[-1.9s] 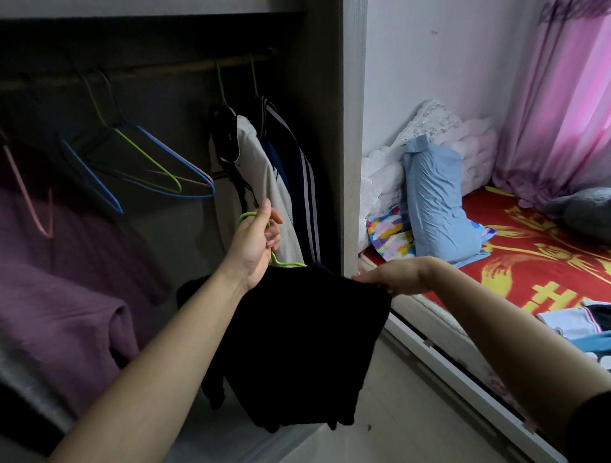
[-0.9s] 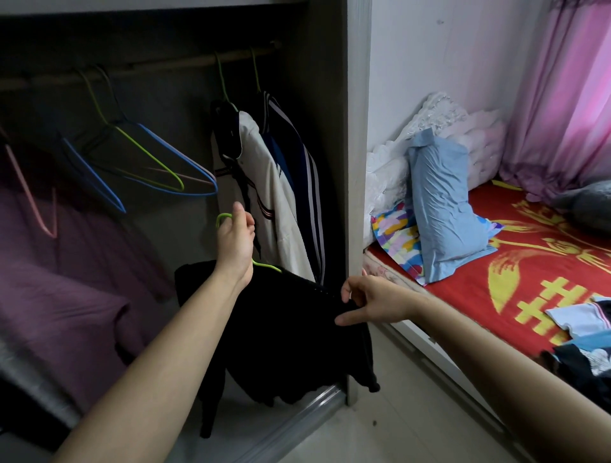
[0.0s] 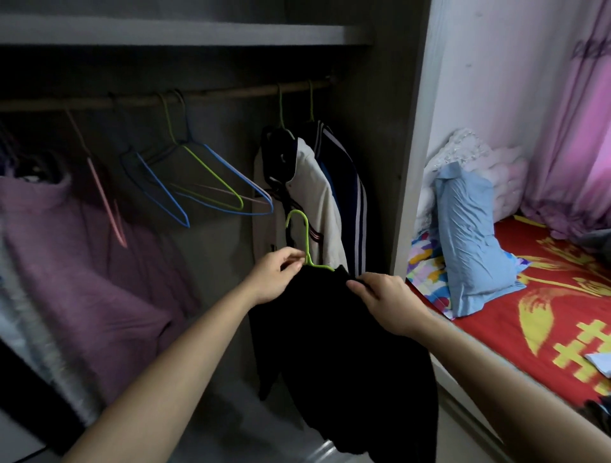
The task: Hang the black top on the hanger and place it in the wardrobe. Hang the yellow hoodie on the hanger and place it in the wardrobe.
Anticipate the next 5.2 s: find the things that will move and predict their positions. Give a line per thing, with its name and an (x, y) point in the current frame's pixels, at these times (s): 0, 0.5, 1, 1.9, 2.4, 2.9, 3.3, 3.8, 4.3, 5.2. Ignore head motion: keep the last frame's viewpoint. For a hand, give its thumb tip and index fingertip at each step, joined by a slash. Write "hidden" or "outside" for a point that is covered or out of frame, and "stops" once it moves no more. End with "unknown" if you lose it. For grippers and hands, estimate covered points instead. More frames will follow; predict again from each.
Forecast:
black long-sleeved top: (348, 363) (335, 285) (277, 192) (274, 213) (278, 204) stops
lime green hanger: (308, 258) (308, 186) (258, 108) (258, 126) stops
pale pink hanger: (229, 193) (229, 193) (242, 179) (223, 204) (214, 195) stops
blue hanger: (227, 177) (245, 183) (232, 186) (223, 202) (213, 192) stops
lime green hanger: (205, 174) (193, 156) (211, 184) (206, 201) (186, 181) stops
left hand: (299, 265)/(302, 260) (249, 182)/(247, 163) (224, 125)/(210, 85) (206, 160)/(208, 115) (302, 203)/(302, 166) unknown
right hand: (349, 281)/(350, 292) (331, 201)/(336, 222) (280, 119)/(281, 137) (276, 155)/(289, 142) (364, 232)/(388, 212) unknown

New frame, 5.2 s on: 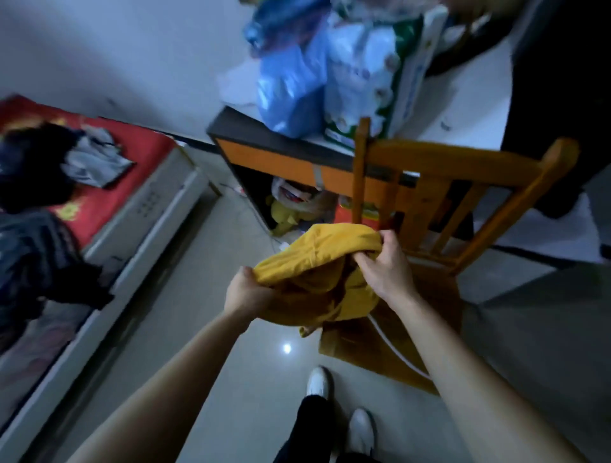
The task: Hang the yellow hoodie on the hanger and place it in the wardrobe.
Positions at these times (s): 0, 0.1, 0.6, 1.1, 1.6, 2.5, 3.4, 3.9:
yellow hoodie: (320, 277) (285, 263) (39, 335) outside outside hidden hidden hidden
left hand: (278, 289)/(261, 281) (219, 296)/(209, 279) outside outside unknown
right hand: (356, 250)/(366, 239) (323, 229)/(327, 214) outside outside outside unknown

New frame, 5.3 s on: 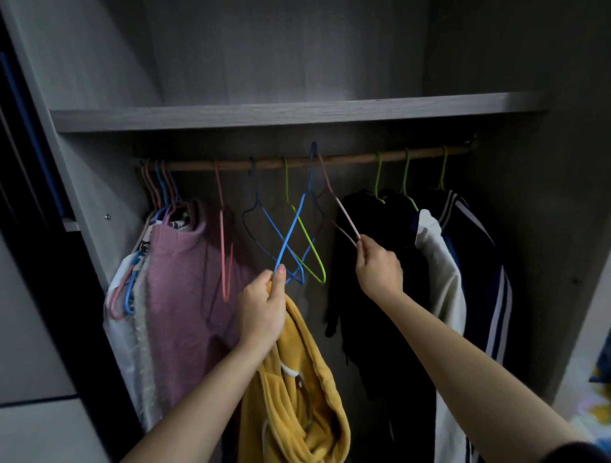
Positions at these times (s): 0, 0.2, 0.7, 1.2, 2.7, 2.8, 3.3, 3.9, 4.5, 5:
yellow hoodie: (291, 391) (293, 394) (308, 454) outside (326, 453) (327, 453) outside (377, 428) (426, 443) (419, 446)
pale pink hanger: (339, 210) (347, 211) (384, 299) (466, 462) outside (427, 462) outside (446, 455) outside (573, 433)
blue hanger: (296, 224) (285, 228) (311, 242) stops
left hand: (279, 266)/(271, 296) (273, 263)/(268, 294) (312, 364)/(296, 321) (309, 352)/(306, 353) (304, 353)/(314, 339) (308, 352)/(318, 339) (326, 365)/(325, 346) (361, 374)/(359, 353) (378, 345)/(367, 329) (401, 309)/(406, 302)
right hand: (360, 242)/(359, 237) (362, 241)/(360, 235) (383, 347)/(390, 348) (441, 400)/(424, 407) (405, 433)/(398, 461) (411, 417)/(402, 442) (405, 387)/(390, 408) (427, 364)/(415, 381) (524, 377)/(520, 411) (528, 365)/(524, 390)

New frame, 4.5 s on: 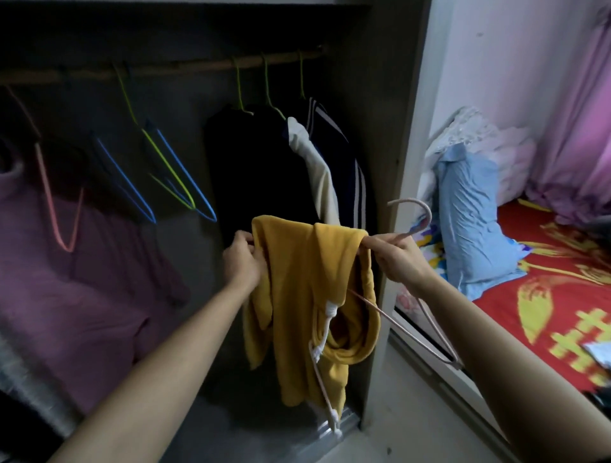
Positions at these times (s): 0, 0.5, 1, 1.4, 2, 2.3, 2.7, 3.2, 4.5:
yellow hoodie: (305, 305) (299, 309) (298, 310) (295, 311) (285, 302) (273, 303) (274, 318) (293, 328) (316, 341)
pale pink hanger: (396, 282) (391, 263) (360, 250) (337, 246) (312, 243) (304, 238) (297, 248) (267, 256) (306, 272)
left hand: (264, 249)/(253, 239) (276, 211)/(281, 205) (288, 238)/(293, 237) (310, 219)/(312, 233) (305, 220)/(283, 229) (292, 219)/(274, 230) (277, 228)/(266, 240) (253, 247)/(246, 252) (307, 280)/(309, 269)
right hand: (361, 234)/(359, 258) (365, 226)/(363, 244) (358, 213)/(353, 238) (345, 233)/(338, 255) (342, 280)/(400, 260) (318, 300)/(377, 297) (329, 326)/(328, 327) (369, 277)/(372, 280) (352, 248)/(360, 232)

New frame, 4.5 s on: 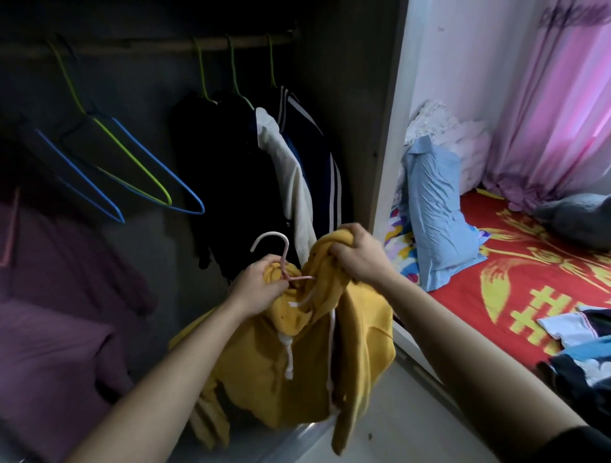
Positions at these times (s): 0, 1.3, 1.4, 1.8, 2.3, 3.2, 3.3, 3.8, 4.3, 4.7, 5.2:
yellow hoodie: (301, 344) (322, 320) (327, 320) (343, 314) (356, 316) (206, 195) (200, 197) (201, 210) (204, 226) (204, 226) hidden
pale pink hanger: (286, 272) (313, 225) (320, 224) (357, 217) (313, 209) (164, 64) (167, 77) (167, 100) (171, 107) (171, 107) hidden
blue hanger: (148, 162) (148, 162) (148, 162) (148, 162) (148, 162) (154, 175) (154, 179) (104, 184) (110, 185) (110, 185) hidden
lime green hanger: (124, 158) (124, 158) (124, 158) (124, 158) (124, 158) (144, 183) (146, 184) (124, 193) (131, 200) hidden hidden
left hand: (288, 281)/(289, 269) (282, 248)/(258, 216) (289, 244)/(266, 211) (293, 244)/(286, 222) (258, 234)/(259, 220) (117, 109)/(75, 36) (116, 114)/(73, 40) (96, 118)/(68, 45) (140, 125)/(111, 80) (358, 266)/(341, 227) outside
right hand: (333, 244)/(340, 228) (354, 230)/(353, 229) (360, 231)/(358, 227) (394, 230)/(395, 230) (347, 222)/(346, 235) (172, 77)/(170, 89) (177, 92)/(175, 104) (195, 132)/(201, 119) (242, 145)/(254, 130) (432, 313)/(456, 277) outside

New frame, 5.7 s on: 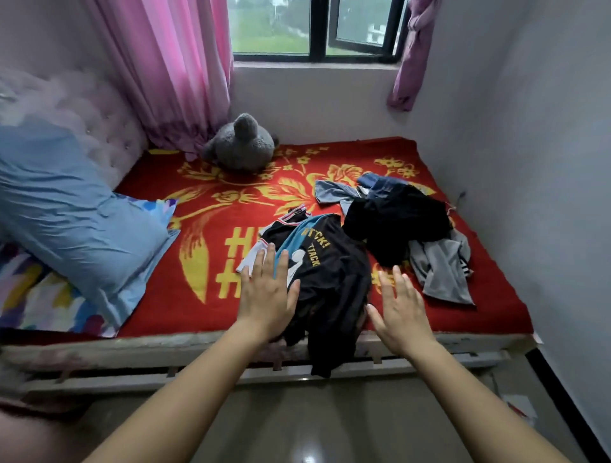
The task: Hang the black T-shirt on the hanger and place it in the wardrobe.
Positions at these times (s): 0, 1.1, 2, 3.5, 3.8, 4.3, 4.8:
black and teal printed T-shirt: (325, 277) (325, 277) (319, 271) (303, 269) (264, 319) outside hidden
left hand: (297, 281)/(283, 252) (338, 221)/(329, 212) (319, 265)/(315, 258) (276, 270)/(271, 258) (213, 346)/(207, 338) unknown
right hand: (368, 301)/(384, 269) (384, 226)/(388, 223) (356, 236)/(356, 234) (342, 231)/(337, 224) (316, 254)/(300, 240) outside unknown

